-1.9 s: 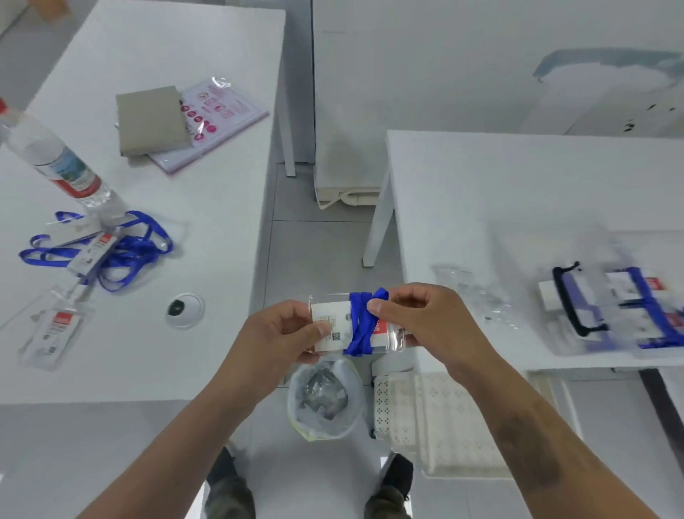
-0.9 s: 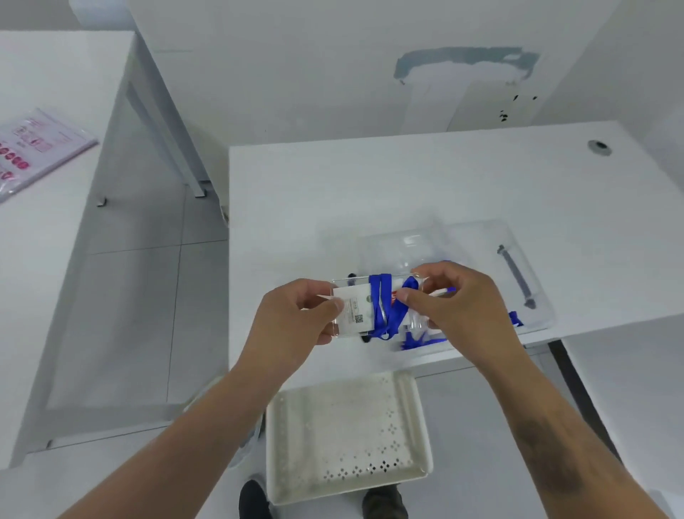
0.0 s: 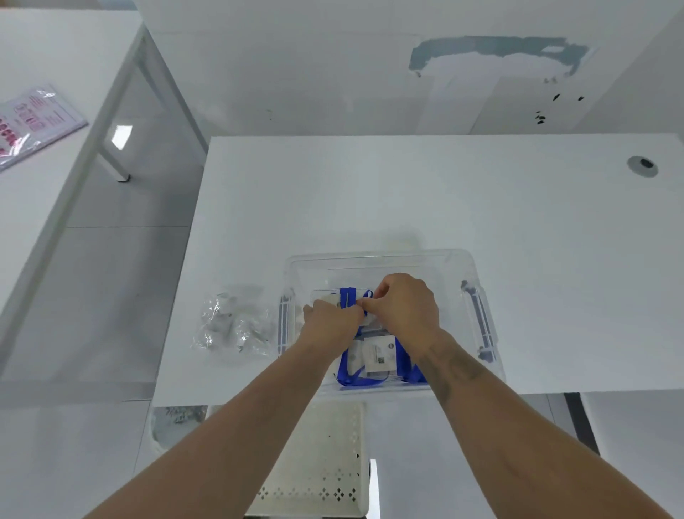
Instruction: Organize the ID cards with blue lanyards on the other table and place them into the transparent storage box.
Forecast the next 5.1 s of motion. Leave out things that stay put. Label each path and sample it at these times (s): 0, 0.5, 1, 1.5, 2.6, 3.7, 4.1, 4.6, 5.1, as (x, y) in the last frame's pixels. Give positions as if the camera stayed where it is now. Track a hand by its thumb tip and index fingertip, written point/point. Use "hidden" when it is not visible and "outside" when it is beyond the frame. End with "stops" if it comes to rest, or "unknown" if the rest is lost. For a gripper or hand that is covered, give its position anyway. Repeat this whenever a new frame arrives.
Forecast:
left hand: (358, 309)/(335, 313) (336, 299)/(333, 272) (51, 389)/(72, 332) outside outside outside outside outside outside
right hand: (357, 301)/(375, 305) (363, 286)/(373, 279) (89, 399)/(129, 335) outside outside outside outside outside outside

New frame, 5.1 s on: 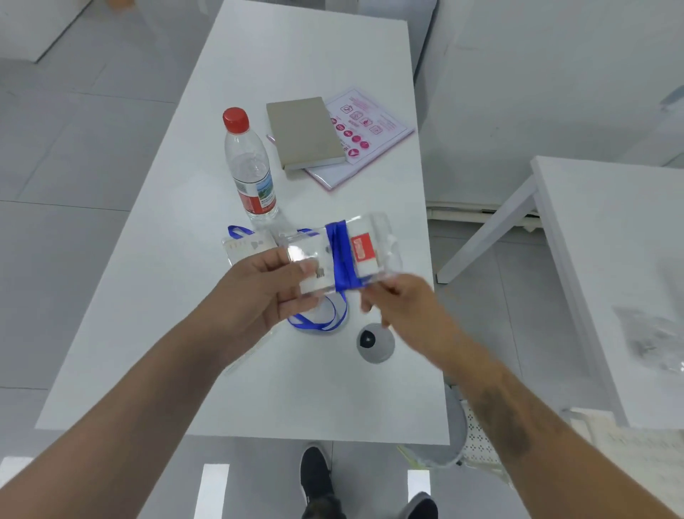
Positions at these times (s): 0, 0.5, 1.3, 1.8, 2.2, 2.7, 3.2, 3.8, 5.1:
ID card with blue lanyard: (338, 257) (423, 313) outside outside outside outside outside outside hidden
left hand: (317, 268)/(323, 262) (385, 305)/(388, 305) outside outside outside outside outside outside (370, 383)/(368, 359)
right hand: (364, 290)/(356, 305) (425, 304)/(448, 298) outside outside outside outside outside outside (451, 401)/(444, 365)

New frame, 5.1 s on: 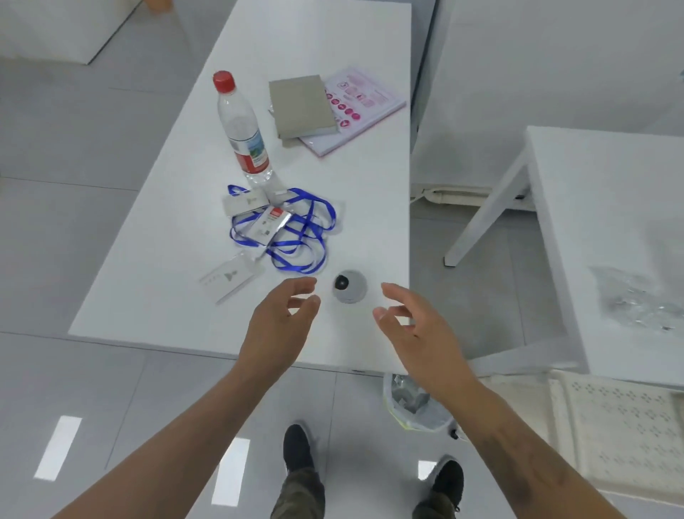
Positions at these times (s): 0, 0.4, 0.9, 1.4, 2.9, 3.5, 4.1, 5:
ID card with blue lanyard: (229, 277) (232, 273) (233, 272) (212, 243) (238, 211) (342, 278) (624, 342) outside
left hand: (313, 293)/(316, 277) (238, 288)/(231, 264) (229, 288)/(226, 254) (195, 241)/(203, 236) (214, 208)/(230, 203) (330, 270)/(334, 261) (591, 332)/(585, 323) outside
right hand: (378, 307)/(380, 283) (275, 286)/(283, 269) (248, 283)/(256, 263) (228, 259)/(237, 259) (275, 216)/(262, 223) (346, 275)/(378, 272) (648, 325)/(664, 339) outside

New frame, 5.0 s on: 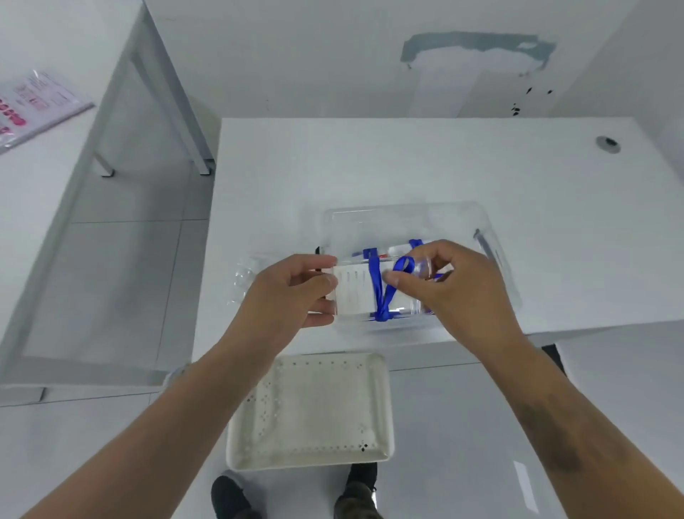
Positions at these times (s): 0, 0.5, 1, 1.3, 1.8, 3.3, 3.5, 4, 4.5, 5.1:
ID card with blue lanyard: (372, 287) (402, 272) (392, 293) (389, 296) hidden hidden hidden hidden hidden hidden
left hand: (328, 280)/(336, 265) (374, 253)/(381, 245) (366, 256)/(372, 256) (378, 223)/(385, 227) (252, 257)/(254, 248) outside outside outside outside outside
right hand: (386, 273)/(407, 272) (406, 260)/(420, 251) (373, 293)/(393, 288) (397, 268)/(408, 266) (325, 263)/(323, 235) outside outside outside outside outside

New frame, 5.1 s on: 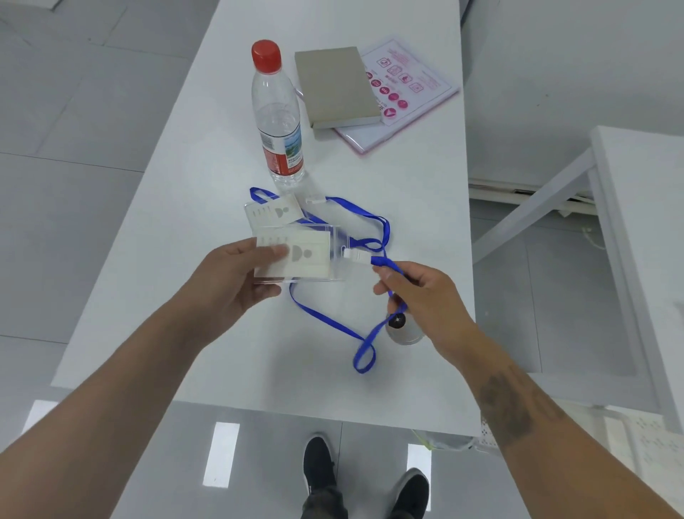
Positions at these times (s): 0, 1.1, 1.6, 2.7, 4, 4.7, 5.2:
ID card with blue lanyard: (299, 254) (339, 279) (357, 288) outside outside outside outside
left hand: (286, 250)/(295, 246) (323, 274)/(324, 272) (346, 299)/(353, 289) outside outside outside outside
right hand: (384, 267)/(375, 273) (347, 321)/(348, 339) (379, 318)/(368, 340) outside outside outside outside

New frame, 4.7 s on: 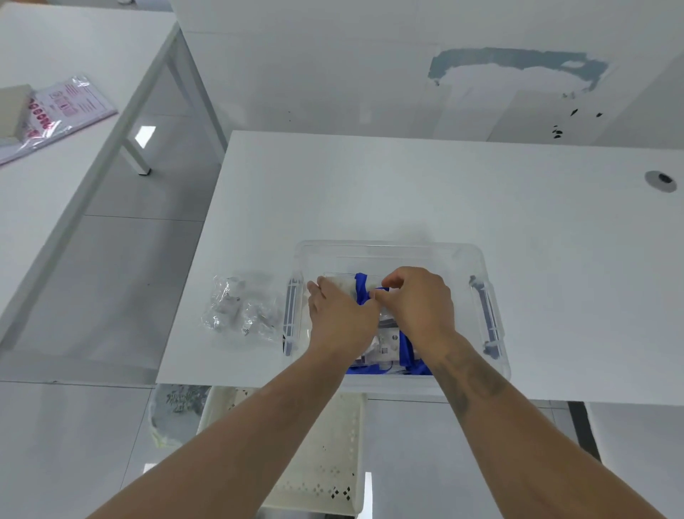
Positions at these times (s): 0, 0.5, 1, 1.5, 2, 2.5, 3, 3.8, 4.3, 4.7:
left hand: (372, 300)/(326, 283) (349, 288)/(340, 258) (132, 327)/(139, 304) outside outside outside outside outside outside outside
right hand: (374, 287)/(384, 281) (378, 285)/(388, 273) (192, 325)/(199, 299) (8, 378)/(40, 337) outside outside outside outside outside outside

